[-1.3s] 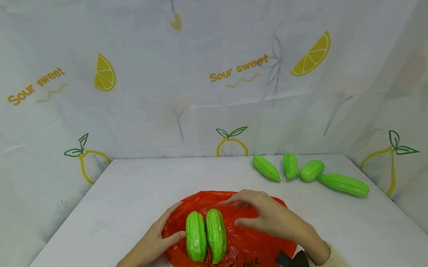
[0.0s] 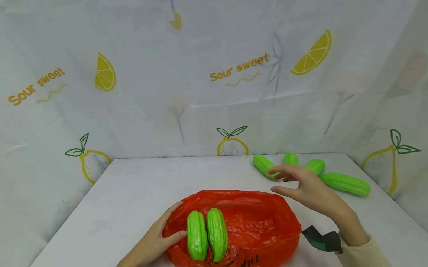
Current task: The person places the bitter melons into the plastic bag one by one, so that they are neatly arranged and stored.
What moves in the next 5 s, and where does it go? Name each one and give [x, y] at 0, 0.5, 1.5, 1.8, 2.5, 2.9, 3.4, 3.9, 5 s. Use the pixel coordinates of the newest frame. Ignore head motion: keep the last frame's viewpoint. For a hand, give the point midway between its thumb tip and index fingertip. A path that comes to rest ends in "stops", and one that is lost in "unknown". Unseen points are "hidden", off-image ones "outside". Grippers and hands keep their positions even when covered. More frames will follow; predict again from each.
right hand: [275, 184] [285, 180] [308, 173] [317, 171] [337, 171] [344, 172] [345, 178] [346, 181] [348, 184]

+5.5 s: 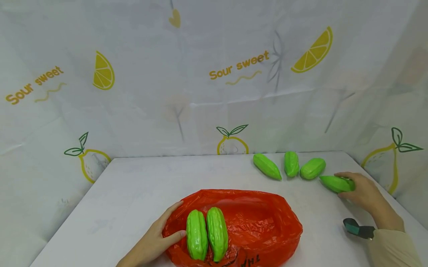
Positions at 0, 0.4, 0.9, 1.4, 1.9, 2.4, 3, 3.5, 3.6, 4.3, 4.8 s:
green bitter melon: [344, 186] [345, 188] [345, 188] [343, 184] [337, 179] [331, 177] [321, 175] [315, 173] [313, 174] [301, 175] [292, 176]
right hand: [346, 186] [346, 187] [344, 187] [343, 183] [337, 178] [330, 176] [320, 173] [312, 172] [310, 171] [300, 172] [291, 174]

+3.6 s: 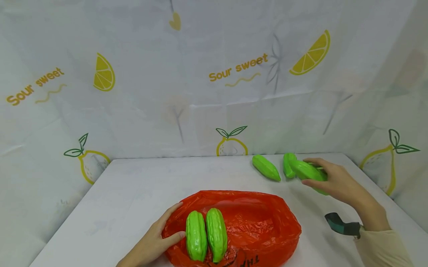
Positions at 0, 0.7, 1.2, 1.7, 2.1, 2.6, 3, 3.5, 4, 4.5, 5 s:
green bitter melon: [312, 174] [299, 175] [291, 177] [286, 179] [278, 181] [268, 185] [260, 189] [250, 196] [242, 204] [235, 217] [236, 223]
right hand: [309, 172] [299, 172] [290, 174] [283, 176] [276, 177] [267, 183] [260, 187] [247, 195] [240, 203] [234, 216] [233, 221]

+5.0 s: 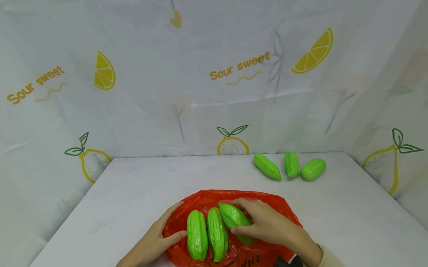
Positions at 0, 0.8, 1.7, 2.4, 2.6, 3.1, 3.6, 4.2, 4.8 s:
green bitter melon: [237, 222] [239, 227] [236, 231] stops
right hand: [234, 220] [235, 217] [233, 229] [235, 228] [236, 227] [241, 221] [248, 213] [259, 199] [266, 188]

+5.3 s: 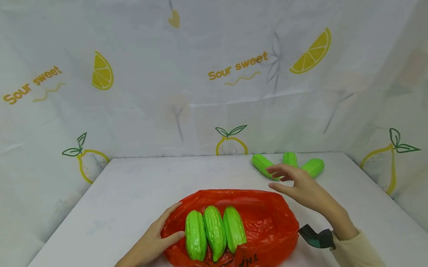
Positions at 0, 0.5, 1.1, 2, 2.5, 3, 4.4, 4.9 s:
right hand: [274, 180] [279, 177] [276, 170] [266, 164] [265, 165] [268, 168] [267, 172] [271, 173]

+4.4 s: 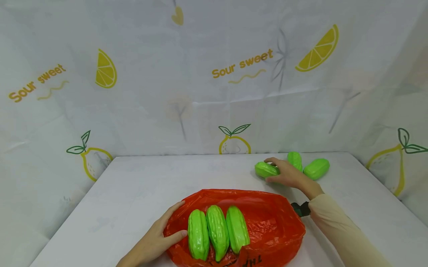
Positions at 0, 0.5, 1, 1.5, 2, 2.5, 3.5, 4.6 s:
green bitter melon: [270, 171] [274, 172] [280, 174] [285, 177] [285, 177] [286, 173] [276, 183] [256, 202]
right hand: [271, 171] [274, 172] [281, 174] [285, 176] [286, 175] [286, 171] [274, 182] [255, 198]

